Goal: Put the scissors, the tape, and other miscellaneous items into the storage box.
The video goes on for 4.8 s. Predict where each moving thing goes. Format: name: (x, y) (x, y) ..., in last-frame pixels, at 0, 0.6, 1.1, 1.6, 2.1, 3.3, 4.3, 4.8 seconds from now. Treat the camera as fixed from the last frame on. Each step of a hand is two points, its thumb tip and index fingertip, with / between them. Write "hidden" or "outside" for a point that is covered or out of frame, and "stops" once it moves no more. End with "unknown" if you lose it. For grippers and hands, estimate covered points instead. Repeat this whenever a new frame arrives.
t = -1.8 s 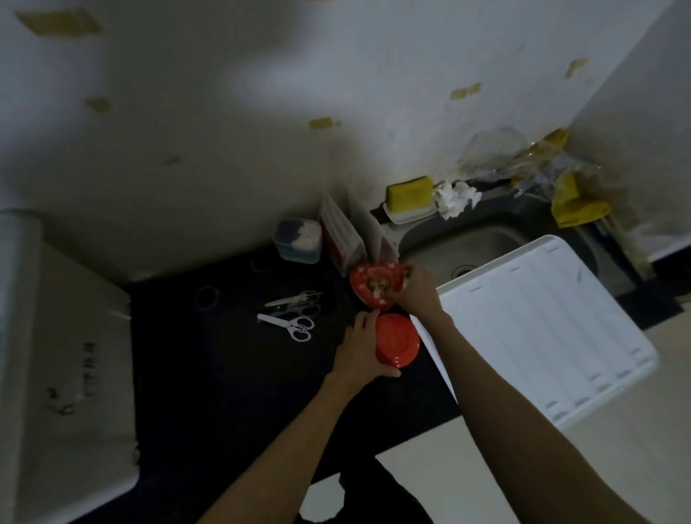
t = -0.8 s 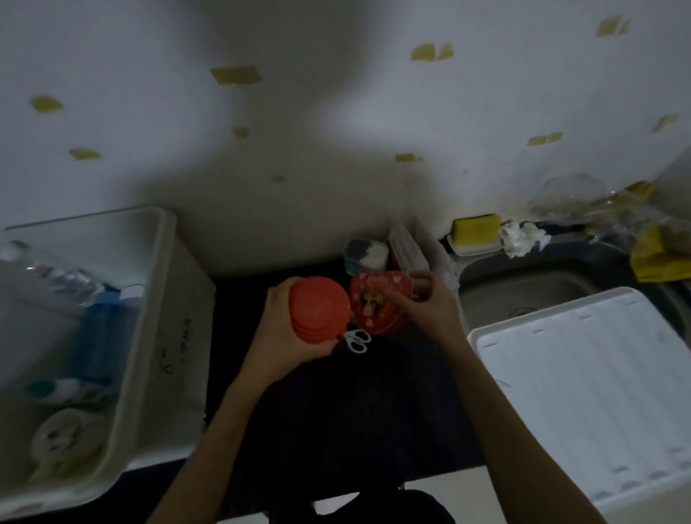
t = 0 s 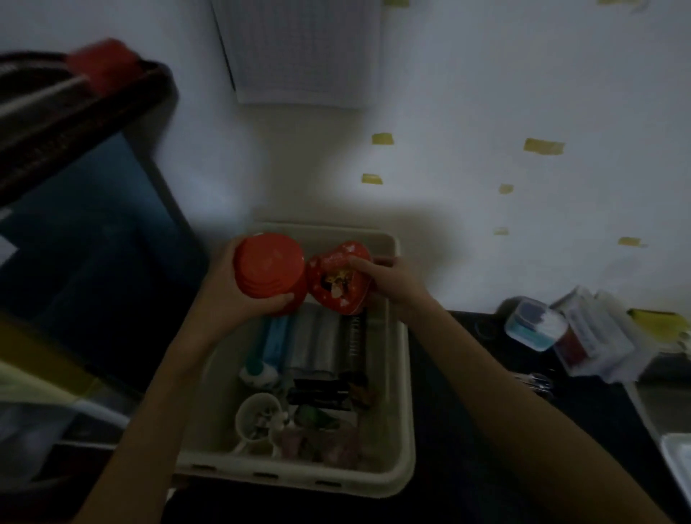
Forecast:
red round jar: (270, 270) (274, 288) (288, 300) (339, 272) (343, 281) (360, 283) stops
red heart-shaped tin: (340, 279) (339, 300) (341, 301) (344, 306) hidden hidden hidden hidden
bunch of scissors: (533, 382) (533, 382) (533, 382) (533, 382) (533, 382) (518, 390) (492, 392) (488, 404)
left hand: (295, 306)/(261, 242) (294, 313)/(270, 262) (306, 322)/(285, 282) (351, 296)/(330, 264) (345, 311)/(336, 292) (515, 345)/(513, 337) (518, 403)/(510, 401) (516, 378)/(526, 390)
right hand: (347, 262)/(357, 265) (349, 289)/(350, 298) (321, 310)/(355, 295) (366, 272)/(380, 244) (356, 283)/(358, 265) (532, 397)/(541, 374) (525, 414)/(531, 395) (530, 416)/(524, 395)

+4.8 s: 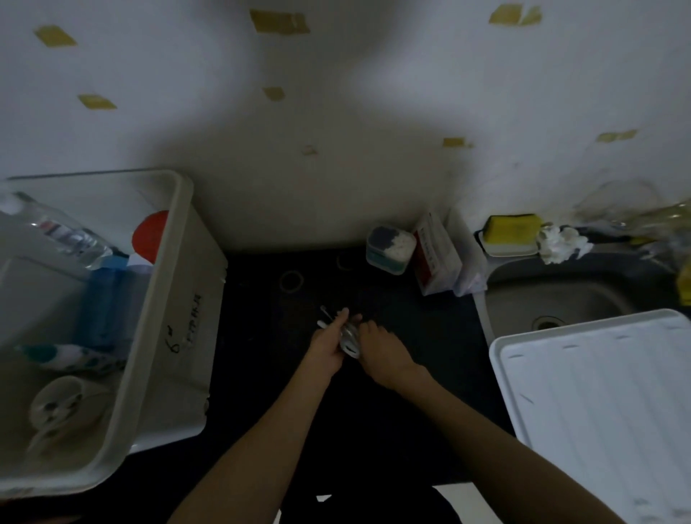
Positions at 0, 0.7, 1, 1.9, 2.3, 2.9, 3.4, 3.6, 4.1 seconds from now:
bunch of scissors: (347, 335) (308, 317) (280, 314) (3, 293) (16, 288) (86, 316) (121, 317) (118, 306) (113, 301)
left hand: (350, 312)/(361, 321) (298, 278)/(299, 285) (253, 274)/(268, 286) outside outside (65, 348)/(81, 298) (106, 343)/(127, 318) (101, 335)/(120, 315) (99, 332)/(107, 329)
right hand: (361, 346)/(362, 326) (351, 300)/(320, 317) (308, 278)/(276, 305) (2, 260)/(44, 270) (10, 269)/(47, 280) (56, 300)/(98, 289) (97, 287)/(130, 309) (138, 323)/(154, 316) (143, 349)/(156, 339)

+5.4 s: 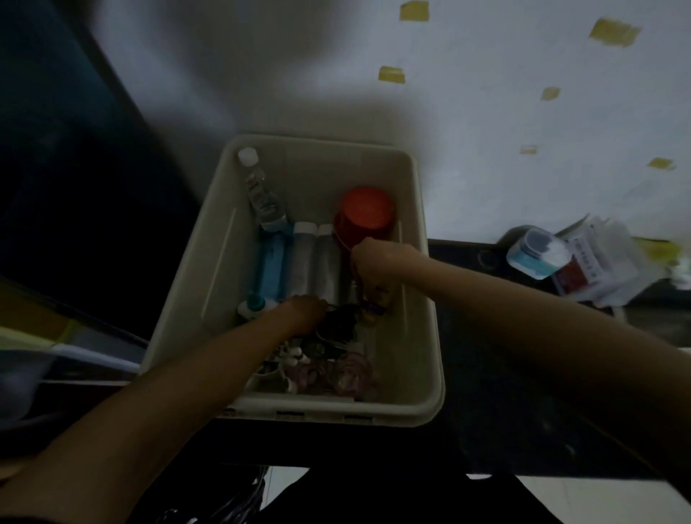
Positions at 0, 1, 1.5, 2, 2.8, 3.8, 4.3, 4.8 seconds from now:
left hand: (318, 321)/(316, 306) (320, 322)/(328, 315) (319, 325)/(331, 319) (325, 324)/(338, 318) (344, 328)/(353, 314) (333, 329)/(338, 322) (330, 330)/(333, 323) (333, 327)/(340, 322)
right hand: (373, 294)/(374, 283) (376, 313)/(371, 296) (361, 304)/(358, 295) (354, 296)/(358, 288) (367, 262)/(370, 263) (364, 302)/(369, 300) (362, 297)/(366, 296) (368, 279)/(369, 276)

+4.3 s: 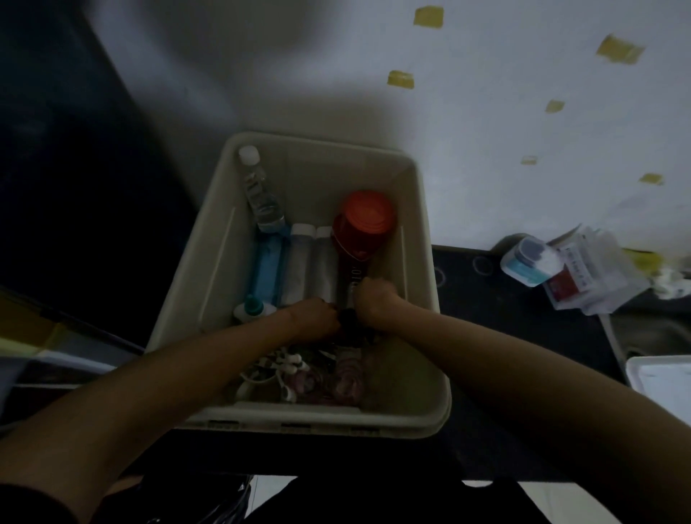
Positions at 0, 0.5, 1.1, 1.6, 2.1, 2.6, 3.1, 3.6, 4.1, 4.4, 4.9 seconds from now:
translucent pouch with red contents: (573, 270) (573, 270) (573, 270) (573, 270) (574, 277) (616, 283) (581, 193) (339, 173) (287, 236) (292, 243) (290, 250)
translucent pouch with red contents: (612, 273) (612, 273) (612, 273) (612, 273) (605, 279) (669, 285) (667, 192) (422, 145) (328, 231) (316, 230) (318, 234)
left hand: (327, 335)/(329, 327) (332, 333)/(339, 327) (445, 279)/(447, 276) (591, 293)/(587, 289) (643, 268)/(597, 278) (664, 253)/(660, 262) (664, 148)/(643, 165) (372, 84)/(352, 110) (290, 207)/(281, 217) (299, 225)/(297, 234) (296, 242)/(292, 244)
right hand: (362, 303)/(366, 301) (370, 285)/(371, 282) (497, 297)/(497, 289) (633, 299)/(636, 297) (640, 279)/(640, 282) outside outside (493, 79)/(506, 118) (336, 204)/(346, 224) (321, 230)/(324, 224) (313, 248)/(323, 247)

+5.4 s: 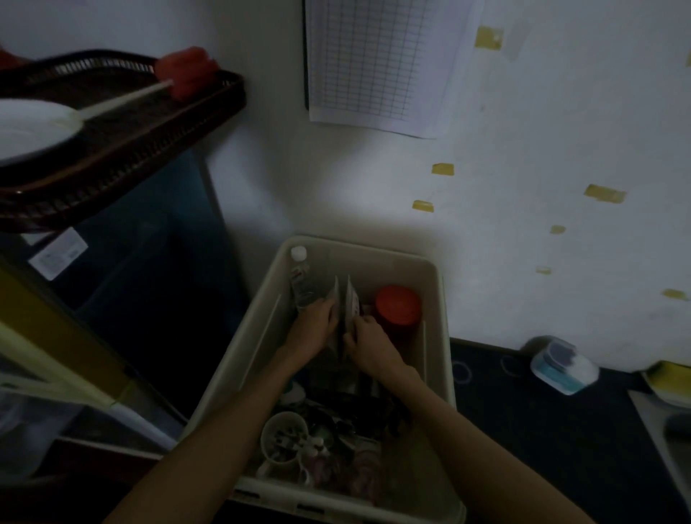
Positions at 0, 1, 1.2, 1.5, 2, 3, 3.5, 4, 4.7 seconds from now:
clear cotton swab box: (565, 366) (565, 366) (565, 366) (565, 366) (575, 368) (543, 298) (377, 343) (361, 366) (374, 368)
left hand: (337, 312)/(337, 314) (327, 285)/(321, 302) (414, 277)/(405, 287) (552, 352)/(539, 342) (576, 394)/(572, 336) (543, 328)/(535, 271) (373, 366)/(375, 317) (352, 384)/(340, 347) (373, 378)/(366, 374)
right hand: (346, 335)/(352, 332) (367, 310)/(369, 326) (471, 302)/(462, 306) (597, 361)/(599, 362) (589, 393)/(601, 359) (569, 329)/(565, 273) (389, 371)/(392, 317) (374, 372)/(377, 352) (395, 367)/(390, 338)

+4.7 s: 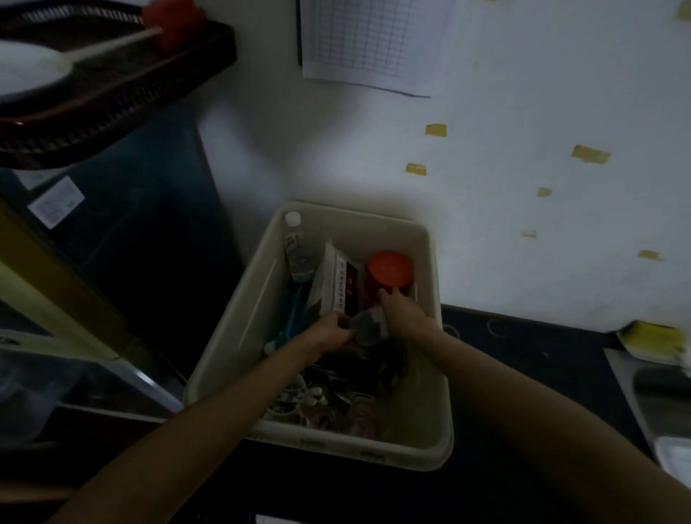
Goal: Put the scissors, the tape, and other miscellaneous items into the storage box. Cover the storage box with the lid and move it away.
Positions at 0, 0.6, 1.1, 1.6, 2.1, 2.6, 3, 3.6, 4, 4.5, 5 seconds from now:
clear cotton swab box: (368, 327) (371, 335) (382, 331) (382, 331) hidden hidden hidden hidden hidden hidden hidden
white storage box lid: (675, 456) (675, 456) (675, 456) (675, 456) (675, 456) (675, 456) outside outside (612, 299) (443, 291) (335, 325)
left hand: (368, 336)/(360, 333) (362, 338)/(360, 332) (375, 310)/(371, 308) (532, 384)/(533, 380) outside outside outside outside (673, 385)/(635, 392) (385, 298)/(385, 288) (242, 281)/(239, 274)
right hand: (387, 327)/(383, 300) (389, 327)/(382, 301) (417, 314)/(418, 294) (591, 425)/(595, 407) outside outside outside outside outside (643, 279)/(642, 300) (445, 309)/(452, 298)

